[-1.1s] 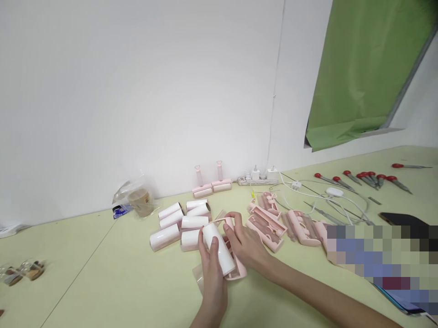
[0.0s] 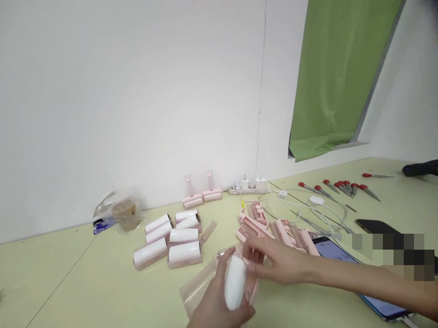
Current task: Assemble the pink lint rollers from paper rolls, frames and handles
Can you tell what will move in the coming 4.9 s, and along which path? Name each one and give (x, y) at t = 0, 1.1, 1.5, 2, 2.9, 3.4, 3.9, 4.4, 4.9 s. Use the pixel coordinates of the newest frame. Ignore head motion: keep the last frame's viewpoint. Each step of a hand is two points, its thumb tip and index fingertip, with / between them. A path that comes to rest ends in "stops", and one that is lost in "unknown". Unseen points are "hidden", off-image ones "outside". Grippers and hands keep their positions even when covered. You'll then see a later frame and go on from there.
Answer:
white paper roll: (235, 282) (235, 282) (246, 301) (236, 289) (210, 273) (228, 311) (230, 317) (237, 314) (238, 312)
pink roller frame: (251, 284) (250, 288) (265, 311) (256, 287) (208, 255) (226, 294) (227, 301) (234, 297) (235, 298)
clear plastic roller cover: (198, 290) (198, 290) (198, 290) (198, 290) (203, 298) (228, 321) (231, 327) (237, 324) (238, 320)
translucent pink handle: (208, 231) (208, 231) (208, 231) (208, 231) (208, 231) (208, 231) (208, 231) (206, 235) (242, 280)
left hand: (251, 312)/(236, 253) (255, 307)/(233, 254) outside/(246, 268) (244, 314)/(240, 258) (206, 321)/(191, 264) outside/(210, 285) outside/(213, 286) outside/(217, 285) (228, 325)/(218, 287)
right hand: (255, 276)/(250, 269) (253, 278)/(237, 258) (273, 292)/(270, 297) (255, 261)/(248, 260) (213, 262)/(205, 247) (227, 298)/(217, 292) (230, 308)/(220, 304) (211, 236)/(208, 230) (249, 281)/(248, 277)

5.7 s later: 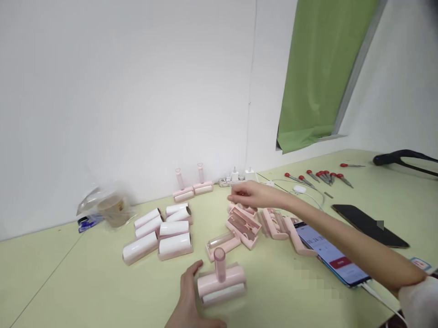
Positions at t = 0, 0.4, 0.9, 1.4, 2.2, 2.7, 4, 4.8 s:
white paper roll: (224, 293) (231, 297) (230, 296) (231, 295) (231, 296) (233, 291) (204, 195) hidden
pink roller frame: (222, 281) (231, 282) (229, 281) (229, 281) (228, 284) (230, 282) (204, 190) (208, 188)
clear plastic roller cover: (225, 302) (234, 304) (230, 303) (232, 302) (231, 303) hidden hidden hidden
translucent pink handle: (220, 264) (222, 259) (221, 266) (221, 263) (222, 270) hidden (201, 179) (206, 176)
pink heart-shaped handle cap: hidden hidden (239, 207) (218, 241) (218, 246) (213, 243) (200, 171) (205, 166)
white paper roll: (140, 246) (140, 246) (140, 246) (140, 246) (140, 246) (140, 246) (141, 248) (224, 253)
clear plastic roller cover: (142, 254) (142, 254) (142, 254) (142, 254) (142, 254) (142, 254) (142, 256) (210, 260)
left hand: (214, 314)/(199, 265) (241, 248)/(232, 242) (207, 236)/(230, 262) (204, 237)/(228, 261) (201, 244)/(228, 261) (218, 247)/(223, 256) (142, 254)/(124, 249) (218, 228)/(207, 237)
right hand: (232, 205)/(237, 210) (243, 200)/(241, 197) (243, 200)/(230, 202) (220, 243)/(217, 250) (209, 255)/(214, 256) (210, 255)/(190, 267) (197, 172)/(197, 168) (224, 232)/(206, 250)

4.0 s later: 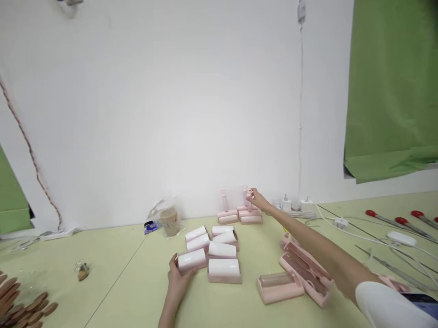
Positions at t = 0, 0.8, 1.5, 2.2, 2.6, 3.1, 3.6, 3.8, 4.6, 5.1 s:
white paper roll: (192, 259) (287, 290) (285, 309) (312, 269) (302, 289) (298, 317) (278, 287) (272, 271) (278, 270) (253, 284)
clear plastic roller cover: (193, 268) (272, 291) (270, 296) (247, 298) (249, 295) stops
pink round roll end cap: hidden hidden hidden (292, 261) (275, 282) (266, 272) (252, 261) (250, 274) (255, 272) hidden
pink round roll end cap: hidden hidden hidden (297, 276) (286, 297) outside (295, 281) (299, 265) (298, 270) (254, 307)
left hand: (193, 265)/(178, 256) (275, 257)/(261, 265) (257, 251)/(251, 271) (237, 311)/(230, 284) (278, 275)/(275, 264) (262, 265)/(264, 263) (258, 266)/(254, 257) (251, 265)/(250, 260) (258, 266)/(254, 259) (246, 264)/(252, 266)
right hand: (243, 194)/(243, 190) (281, 265)/(260, 280) (278, 283)/(261, 302) (307, 252)/(288, 249) (293, 268)/(281, 275) (282, 285)/(268, 300) (291, 271)/(276, 273) (297, 279)/(290, 250) (293, 291)/(288, 259) (290, 297)/(275, 286)

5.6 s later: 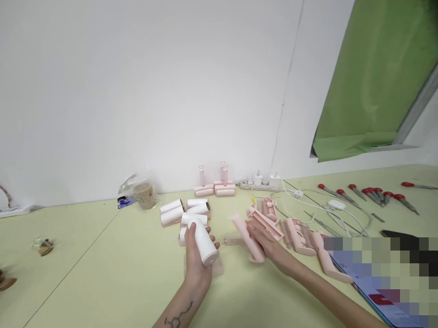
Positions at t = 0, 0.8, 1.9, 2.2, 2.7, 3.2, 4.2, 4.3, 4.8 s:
white paper roll: (203, 242) (226, 250) (240, 268) (230, 263) (243, 262) (245, 282) (235, 275) (236, 276) (237, 281)
clear plastic roller cover: (214, 267) (214, 267) (214, 267) (214, 267) (233, 274) (245, 292) (237, 281) (237, 281) (239, 287)
pink roller frame: (248, 238) (237, 250) (254, 272) (243, 260) (240, 247) (241, 269) (233, 265) (233, 266) (234, 272)
translucent pink handle: (233, 241) (233, 241) (233, 241) (233, 241) (233, 241) (233, 241) (238, 255) (235, 257) hidden
left hand: (198, 224)/(201, 225) (241, 239)/(219, 221) (255, 284)/(244, 244) (228, 266)/(219, 230) (228, 300)/(230, 260) (237, 299)/(221, 251) (228, 283)/(220, 257) (228, 284)/(220, 258) (229, 291)/(221, 270)
right hand: (246, 230)/(237, 230) (241, 231)/(231, 221) (271, 301)/(248, 254) (243, 255)/(237, 243) (252, 253)/(242, 239) (250, 274)/(238, 263) (241, 260)/(243, 253) (238, 260)/(239, 256) (232, 262)/(232, 262)

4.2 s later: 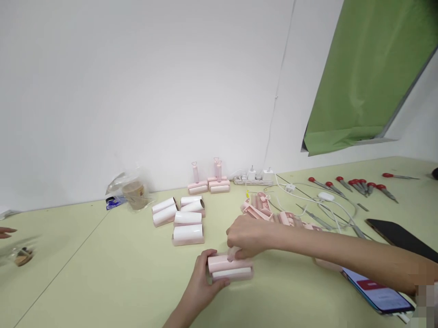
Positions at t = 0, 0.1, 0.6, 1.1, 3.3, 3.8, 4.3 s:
white paper roll: (231, 272) (232, 273) (233, 278) (235, 281) hidden (249, 310) (229, 296)
clear plastic roller cover: (233, 279) (233, 279) (235, 285) (237, 291) hidden (252, 318) (231, 305)
pink roller frame: (229, 262) (229, 263) (230, 269) (231, 273) hidden (245, 298) (227, 282)
translucent pink handle: (233, 252) (231, 255) hidden hidden hidden hidden (226, 266)
left hand: (224, 281)/(215, 255) (224, 282)/(216, 256) (225, 288)/(217, 268) (221, 291)/(220, 262) unknown
right hand: (237, 257)/(238, 250) (234, 258)/(235, 253) (227, 260)/(228, 260) (231, 264)/(228, 269) (247, 292)/(249, 285) (249, 308)/(250, 302) (270, 225)/(260, 222)

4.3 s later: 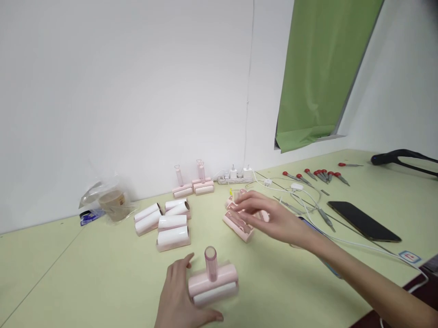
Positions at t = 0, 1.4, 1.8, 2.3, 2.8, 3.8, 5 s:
white paper roll: (216, 292) (225, 291) (222, 292) (224, 292) (224, 294) (196, 212) (184, 195)
clear plastic roller cover: (217, 301) hidden (221, 297) (223, 297) (224, 299) (194, 218) hidden
pink roller frame: (213, 279) (223, 280) (221, 280) (222, 282) (223, 283) (196, 204) (183, 190)
translucent pink handle: (211, 263) (213, 262) (212, 268) (215, 272) (214, 272) (198, 185) (181, 179)
pink heart-shaped handle cap: hidden (222, 233) (215, 247) (213, 250) (212, 248) (201, 165) (179, 169)
left hand: (208, 300)/(193, 260) (200, 243)/(222, 270) (196, 245)/(220, 267) (196, 250)/(216, 271) (195, 257)/(218, 265) (158, 231)/(151, 227) (173, 241)/(168, 231)
right hand: (243, 214)/(236, 213) (221, 238)/(215, 230) (212, 257)/(205, 250) (207, 256)/(213, 264) (205, 260)/(185, 261) (192, 172)/(193, 174) (188, 208)/(185, 207)

